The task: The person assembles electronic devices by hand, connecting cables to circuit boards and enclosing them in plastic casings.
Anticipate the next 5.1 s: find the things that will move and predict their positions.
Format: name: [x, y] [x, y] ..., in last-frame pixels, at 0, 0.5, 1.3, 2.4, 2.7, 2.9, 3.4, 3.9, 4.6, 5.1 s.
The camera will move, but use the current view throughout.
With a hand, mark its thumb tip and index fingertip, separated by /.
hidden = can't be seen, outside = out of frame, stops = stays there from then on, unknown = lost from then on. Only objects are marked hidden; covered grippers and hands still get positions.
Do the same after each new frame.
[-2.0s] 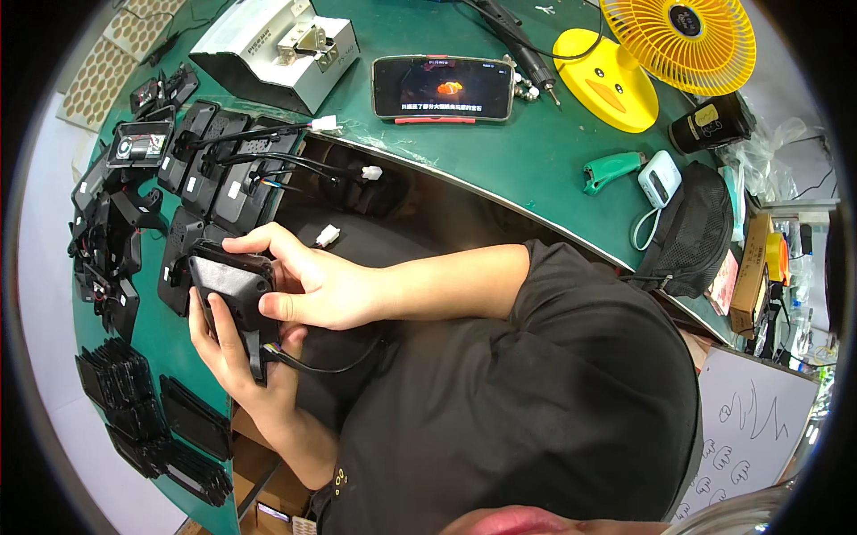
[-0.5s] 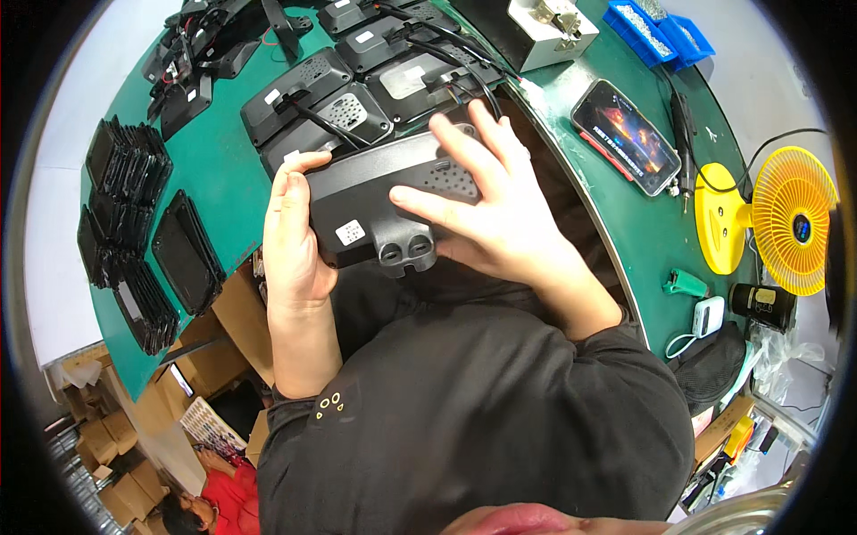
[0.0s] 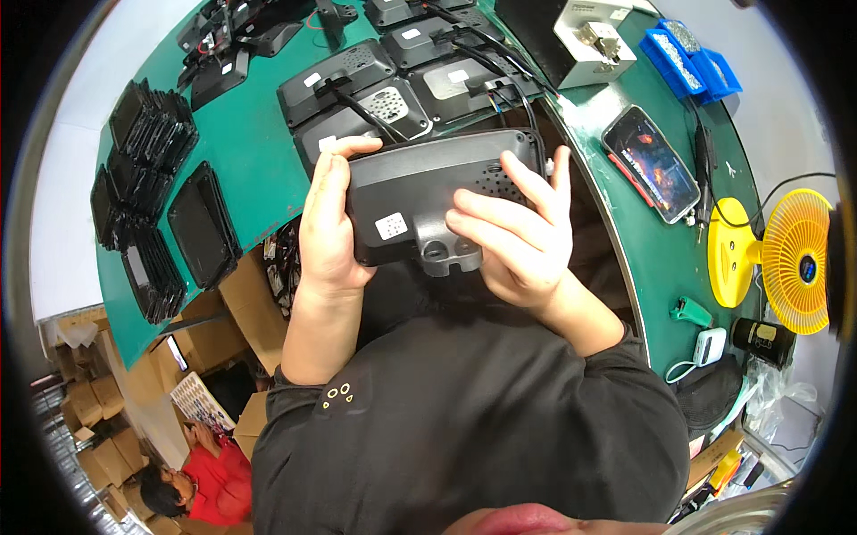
black assembled device with cables: [439, 195] [439, 197] [387, 190] [428, 151] [414, 118] [409, 113] [394, 119] [261, 35] [331, 45] [328, 44]
left hand: [333, 156]/[371, 142] [333, 158]/[360, 147] [299, 171]/[329, 157] [373, 157]/[365, 126] [352, 131]/[363, 118] [346, 131]/[351, 111] [342, 152]/[328, 132] [172, 94]/[182, 83] [288, 35]/[293, 43] [299, 41]/[283, 63]
right hand: [484, 233]/[457, 214] [473, 232]/[456, 224] [491, 229]/[497, 140] [531, 141]/[497, 143] [481, 179]/[450, 172] [444, 185]/[447, 182] [437, 198]/[458, 184] [409, 226]/[401, 215] [347, 153]/[345, 107] [357, 120]/[367, 82]

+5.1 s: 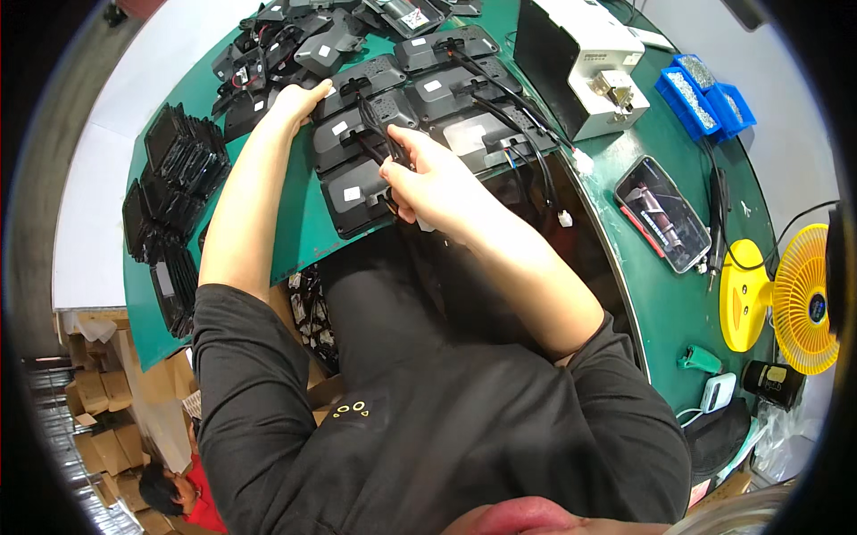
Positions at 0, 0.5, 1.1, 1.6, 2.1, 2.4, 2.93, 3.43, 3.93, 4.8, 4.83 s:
black back cover with speaker and small board: [406, 13] [406, 13] [411, 11] [403, 9] [395, 13] [385, 14] [398, 13] [388, 19] stops
left hand: [332, 82]/[316, 102] [400, 60]/[398, 30] [418, 60]/[404, 35] [420, 61]/[408, 36] [431, 68]/[418, 34] [434, 70]/[418, 34] [419, 71]/[407, 36] [359, 55]/[358, 40] [298, 54]/[296, 49] [328, 118]/[335, 82] [330, 116]/[336, 81]
right hand: [382, 173]/[393, 134] [393, 236]/[408, 172] [448, 239]/[457, 222] [456, 251]/[451, 238] [470, 267]/[465, 258] [466, 272]/[461, 264] [460, 271]/[457, 265] [460, 269]/[458, 262] stops

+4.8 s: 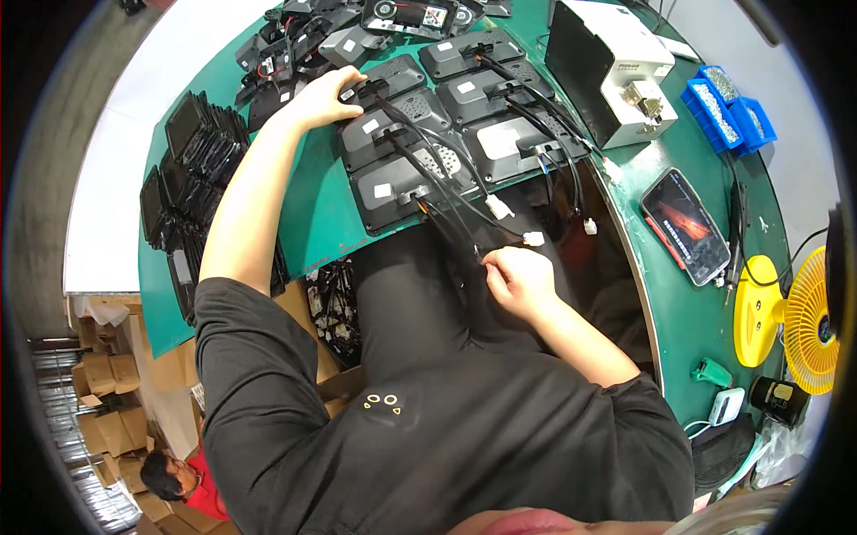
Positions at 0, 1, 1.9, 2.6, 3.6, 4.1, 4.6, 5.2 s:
black frame with white circuit board and wires: hidden hidden hidden hidden hidden [299, 332] [314, 310] [296, 336]
left hand: [358, 111]/[365, 76] [281, 151]/[286, 146] [384, 277]/[377, 261] [364, 328]/[356, 325] [348, 308]/[348, 315] [295, 360]/[291, 362] [324, 355]/[305, 351] [219, 270]/[217, 275]
right hand: [490, 268]/[489, 264] [480, 272]/[480, 267] [488, 267]/[488, 261] [523, 259]/[515, 258] [518, 262]/[510, 261] [450, 292]/[423, 288] [325, 316]/[318, 315] [316, 343]/[322, 331]

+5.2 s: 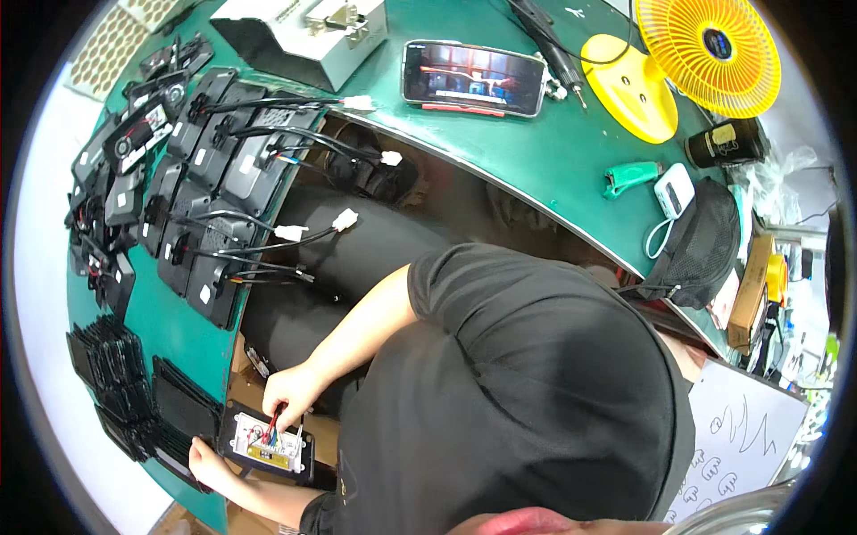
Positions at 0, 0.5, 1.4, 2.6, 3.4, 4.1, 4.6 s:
black frame with white circuit board and wires: [268, 443] [183, 433] [188, 407] [217, 414] [214, 410] [218, 408] [218, 402]
left hand: [192, 439]/[197, 443] [196, 473]/[192, 457] [210, 458]/[197, 437] [216, 460]/[196, 445] [209, 457]/[189, 442] [210, 454]/[193, 437] [196, 456]/[184, 429]
right hand: [283, 436]/[283, 422] [204, 424]/[207, 410] [206, 401]/[211, 387] [199, 379]/[187, 368] [194, 366]/[190, 358] [189, 359]/[186, 345] [194, 341]/[187, 326]

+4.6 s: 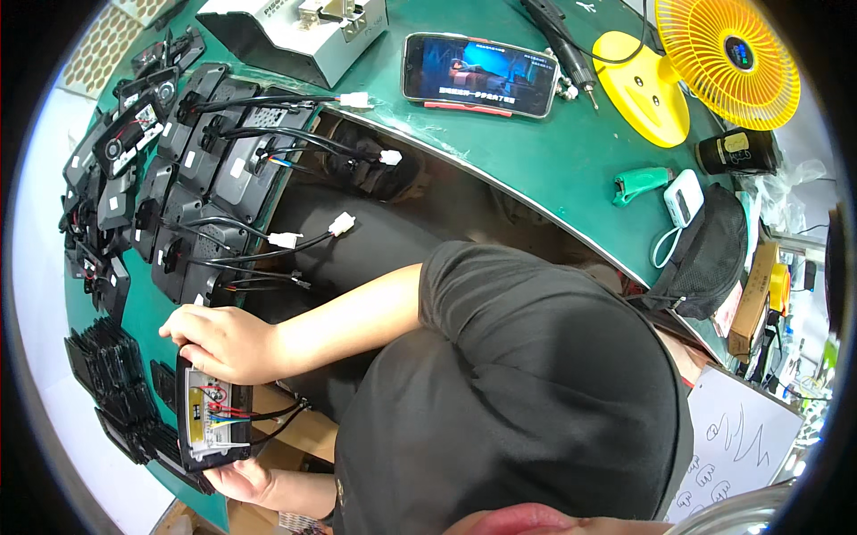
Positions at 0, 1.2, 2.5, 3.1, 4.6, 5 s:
black frame with white circuit board and wires: [216, 411] [220, 410] [216, 415] [245, 444] [234, 389] [241, 382]
left hand: [195, 462]/[182, 435] [190, 458]/[179, 440] [206, 467]/[185, 453] [220, 447]/[204, 437] [228, 431]/[209, 422] [250, 427]/[212, 409]
right hand: [188, 353]/[180, 339] [185, 361]/[182, 340] [195, 367]/[184, 357] [230, 445]/[222, 432] [269, 346]/[234, 320] [262, 329]/[251, 321]

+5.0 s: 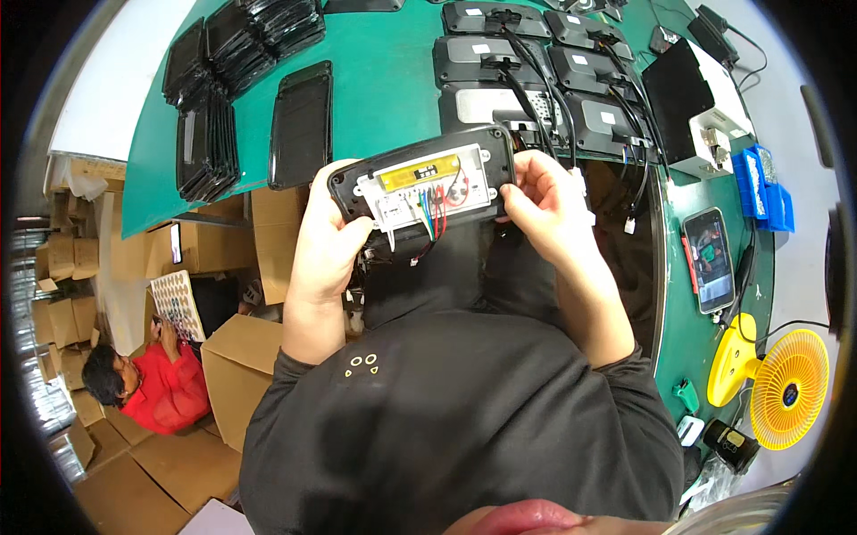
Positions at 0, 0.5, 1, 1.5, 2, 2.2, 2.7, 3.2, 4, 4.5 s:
black frame with white circuit board and wires: [423, 185] [403, 147] [388, 150] [448, 195] [481, 191] [473, 208] [497, 219] [503, 235] [575, 259] hidden
black back cover with speaker and red wire: hidden hidden hidden hidden outside outside outside outside [610, 244] [612, 212]
left hand: [367, 214]/[355, 158] [357, 195]/[350, 138] [344, 203]/[328, 137] [378, 232]/[377, 149] [411, 2]/outside outside outside outside [564, 212]/[572, 197] [568, 192]/[574, 178]
right hand: [500, 190]/[498, 175] [423, 222]/[435, 202] [458, 207]/[468, 187] [520, 219]/[525, 209] [563, 171]/[550, 158] [550, 191]/[544, 188] [558, 203]/[557, 201] [547, 207]/[547, 205] [594, 245]/[599, 245] [594, 256]/[603, 249]

